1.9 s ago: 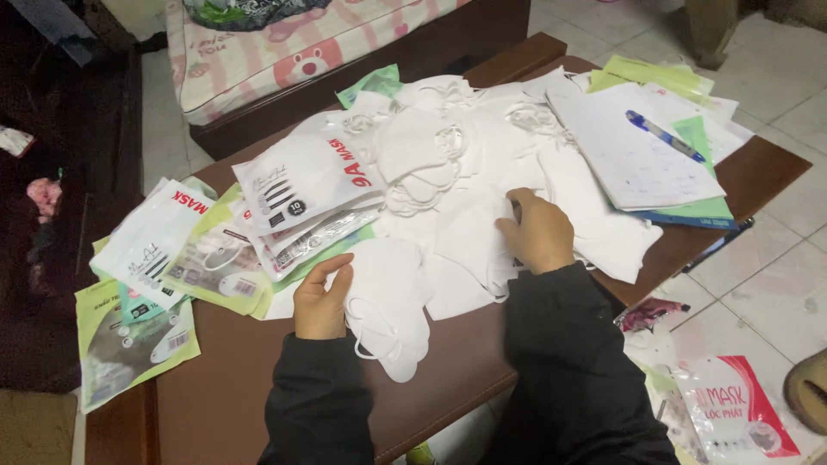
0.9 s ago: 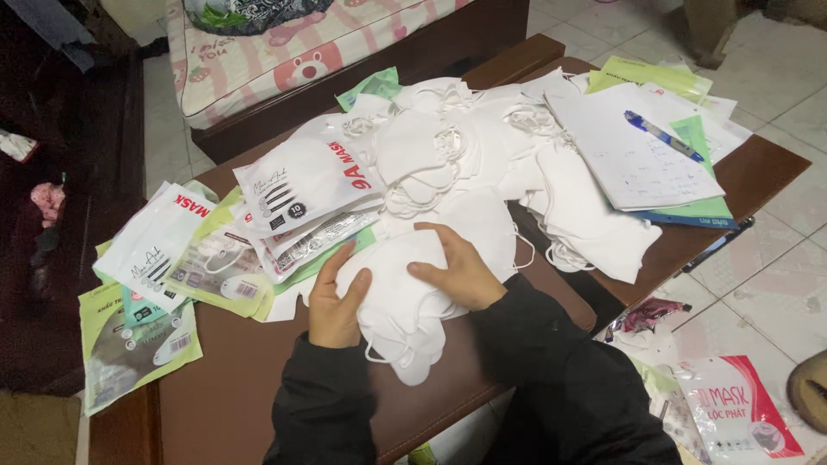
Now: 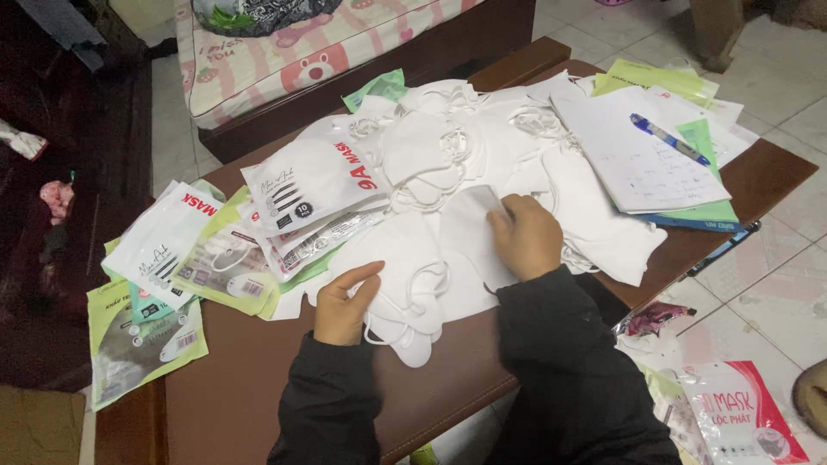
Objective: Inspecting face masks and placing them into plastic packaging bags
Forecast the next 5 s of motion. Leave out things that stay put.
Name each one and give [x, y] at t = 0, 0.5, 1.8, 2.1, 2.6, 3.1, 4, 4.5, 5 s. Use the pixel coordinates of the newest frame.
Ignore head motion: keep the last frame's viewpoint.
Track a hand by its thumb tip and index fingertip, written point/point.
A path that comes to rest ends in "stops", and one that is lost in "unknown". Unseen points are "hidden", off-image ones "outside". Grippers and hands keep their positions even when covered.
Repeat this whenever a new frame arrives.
stack of white face masks: [398, 287] [401, 295] [370, 275] [400, 294] [360, 272] [358, 271] [345, 270] [344, 268] [405, 301]
white face mask: [470, 230] [404, 278] hidden hidden hidden hidden hidden hidden hidden
white face mask: hidden hidden [463, 222] [402, 258] [360, 253] [359, 251] [341, 255] [339, 253] hidden
white face mask: hidden hidden hidden hidden [428, 238] [423, 237] [430, 250] [466, 215] [407, 278]
white face mask: hidden hidden hidden hidden hidden hidden hidden [445, 267] [460, 319]
left hand: [378, 280]/[375, 262] [384, 273]/[384, 265] [353, 269]/[351, 256] [385, 272]/[379, 260] [331, 269]/[328, 255] [332, 271]/[328, 256] [325, 272]/[322, 256] [327, 272]/[324, 256] [378, 272]/[378, 270]
right hand: [494, 217]/[502, 208] [418, 257]/[422, 250] [485, 204]/[489, 202] [421, 247]/[424, 250] [437, 260]/[436, 234] [427, 264]/[428, 251] [446, 287]/[441, 260] [494, 213]/[493, 204] [439, 244]/[435, 235]

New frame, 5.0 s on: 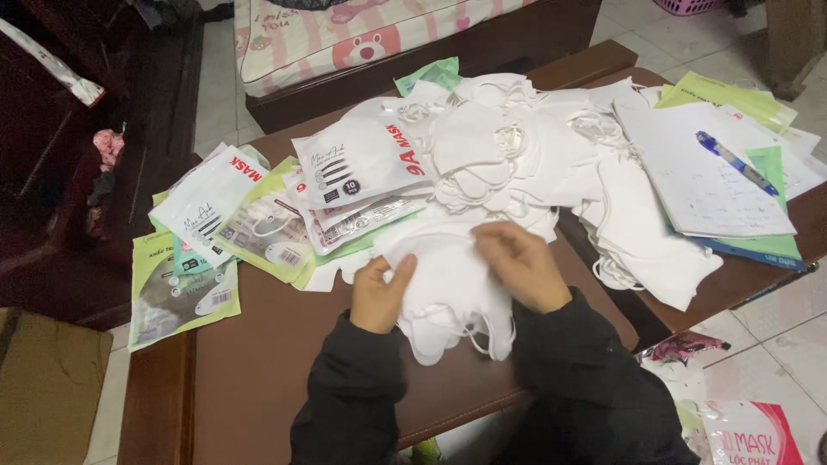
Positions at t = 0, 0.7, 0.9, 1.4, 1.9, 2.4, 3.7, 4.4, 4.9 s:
stack of white face masks: [437, 291] [409, 264] [409, 263] [449, 269] [455, 261] [459, 278] [468, 322] [451, 295] [457, 296]
white face mask: [442, 269] [411, 249] [411, 248] hidden hidden hidden hidden hidden hidden
white face mask: [491, 316] [483, 331] [483, 328] [461, 251] [459, 244] hidden hidden hidden hidden
white face mask: hidden hidden hidden hidden hidden hidden [479, 322] [469, 269] [462, 281]
left hand: [413, 258]/[413, 257] [383, 246]/[381, 242] [381, 245]/[378, 242] [418, 233]/[427, 235] [437, 233]/[434, 231] [434, 251]/[429, 246] [451, 276]/[454, 245] [431, 251]/[434, 237] [413, 246]/[426, 246]
right hand: [480, 239]/[476, 229] [469, 285]/[469, 280] [491, 285]/[476, 267] [492, 232]/[500, 202] [537, 218]/[541, 171] [537, 201]/[531, 196] [475, 279]/[467, 273] [506, 250]/[513, 218] [498, 251]/[492, 246]

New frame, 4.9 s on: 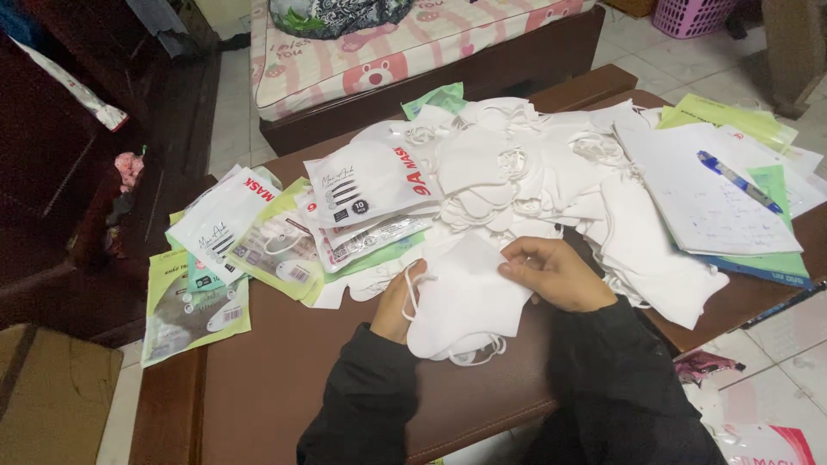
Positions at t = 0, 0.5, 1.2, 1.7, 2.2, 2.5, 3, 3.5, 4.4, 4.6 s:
stack of white face masks: [463, 313] [464, 311] [470, 303] [463, 313] [464, 296] [409, 274] [414, 271] [426, 283] [411, 265] [415, 273]
white face mask: [468, 297] [467, 300] [479, 284] [463, 306] [464, 290] hidden hidden hidden hidden hidden
white face mask: hidden hidden hidden hidden hidden [474, 278] [474, 278] [470, 251] [411, 252] hidden
white face mask: hidden hidden hidden hidden hidden hidden hidden hidden [504, 241] [486, 264]
left hand: [420, 263]/[433, 263] [455, 279]/[458, 274] [459, 280]/[460, 262] [465, 277]/[463, 259] [455, 290]/[459, 275] [382, 263]/[388, 248] [399, 263]/[396, 249] [417, 265]/[418, 251] [392, 260]/[392, 247] [409, 260]/[410, 252]
right hand: [502, 267]/[497, 263] [487, 255]/[485, 244] [531, 231]/[526, 226] [476, 253]/[486, 252] [505, 230]/[494, 228] [463, 278]/[480, 241] [489, 266]/[512, 204] [498, 241]/[502, 229] [543, 218]/[543, 208] [524, 225]/[523, 217]

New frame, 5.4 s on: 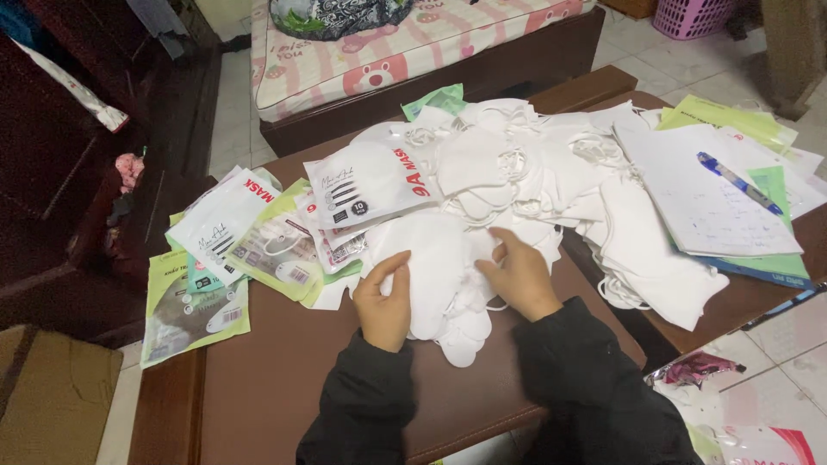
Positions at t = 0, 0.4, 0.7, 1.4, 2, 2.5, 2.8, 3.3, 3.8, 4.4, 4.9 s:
stack of white face masks: [420, 269] [413, 268] [437, 282] [405, 266] [412, 269] [432, 289] [430, 284] [423, 281] [447, 292] [438, 288] [432, 280]
white face mask: [478, 265] [513, 231] [443, 262] [405, 253] hidden hidden hidden hidden hidden hidden hidden
white face mask: hidden hidden hidden [474, 291] [498, 257] [462, 280] [434, 281] [426, 277] hidden hidden hidden
white face mask: hidden hidden hidden hidden hidden hidden [502, 263] [513, 240] [456, 275] [439, 278] hidden
white face mask: hidden hidden hidden hidden hidden hidden hidden hidden hidden [504, 241] [531, 220]
left hand: [403, 268]/[407, 253] [396, 266]/[400, 249] [421, 266]/[421, 261] [387, 264]/[390, 250] [393, 265]/[395, 250] [409, 261]/[416, 252] [414, 259]/[415, 257] [401, 257]/[401, 254] [432, 265]/[431, 264] [417, 264]/[416, 258] [406, 262]/[403, 255]
right hand: [480, 263]/[493, 232] [542, 228]/[554, 198] [471, 261]/[483, 229] [483, 257]/[490, 248] [545, 229]/[542, 219] [507, 245]/[496, 236] [518, 249]/[530, 221] [558, 219]/[557, 213] [494, 247]/[494, 238] [534, 223]/[541, 211] [588, 202]/[585, 194]

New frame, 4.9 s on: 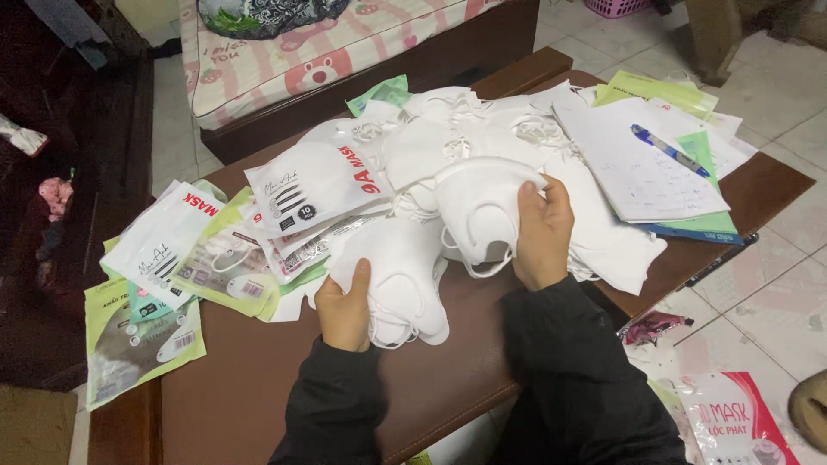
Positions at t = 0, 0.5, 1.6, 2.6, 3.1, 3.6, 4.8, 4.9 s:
stack of white face masks: [392, 278] [404, 284] [359, 268] [384, 271] [395, 281] [400, 285] [386, 278] [388, 278]
white face mask: [481, 207] [412, 264] [355, 253] hidden hidden hidden hidden hidden
white face mask: hidden hidden hidden [448, 195] [398, 266] [400, 272] [383, 262] [386, 262]
left hand: [363, 262]/[359, 255] [377, 258]/[370, 250] [318, 252]/[325, 232] [353, 257]/[346, 250] [370, 257]/[361, 244] [398, 263]/[377, 254] [374, 265]/[335, 248] [372, 268]/[311, 243]
right hand: [532, 184]/[529, 177] [449, 229]/[446, 232] [380, 296]/[400, 292] [469, 233]/[462, 210] [428, 254]/[447, 207] [416, 262]/[434, 210] [479, 238]/[470, 217] [469, 248]/[460, 220]

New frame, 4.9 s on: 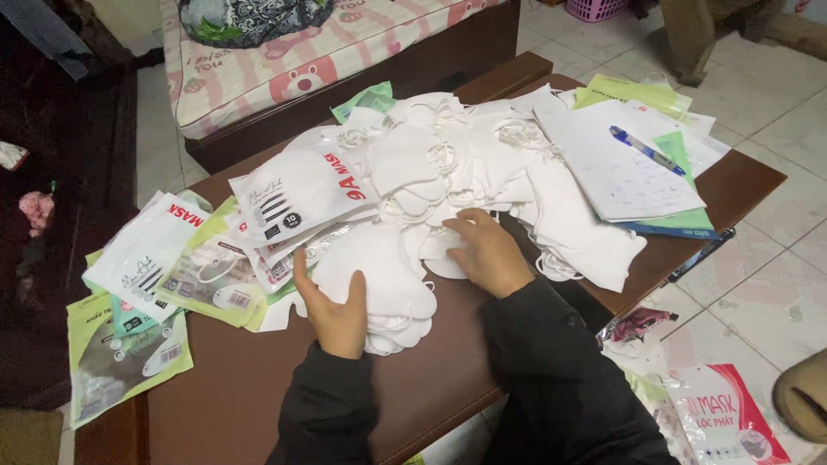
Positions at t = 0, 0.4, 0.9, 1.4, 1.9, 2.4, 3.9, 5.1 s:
stack of white face masks: [375, 284] [381, 285] [379, 300] [360, 282] [357, 283] [377, 287] [357, 282] [319, 274]
white face mask: [447, 251] [443, 237] [414, 278] [352, 274] [350, 275] hidden hidden hidden
white face mask: hidden hidden hidden hidden [409, 260] [379, 252] [351, 265] hidden
white face mask: hidden hidden hidden hidden hidden hidden [441, 223] [310, 261]
left hand: [359, 275]/[297, 251] [357, 281]/[367, 269] [329, 270]/[355, 262] [329, 273]/[315, 259] [328, 270]/[323, 262] [322, 265]/[337, 254] [321, 275]/[321, 260] [271, 265]/[279, 260]
right hand: [455, 252]/[446, 225] [468, 239]/[455, 219] [435, 246]/[434, 234] [408, 273]/[411, 244] [414, 267]/[411, 252] [425, 252]/[418, 232] [462, 226]/[458, 211] [381, 316]/[378, 274]

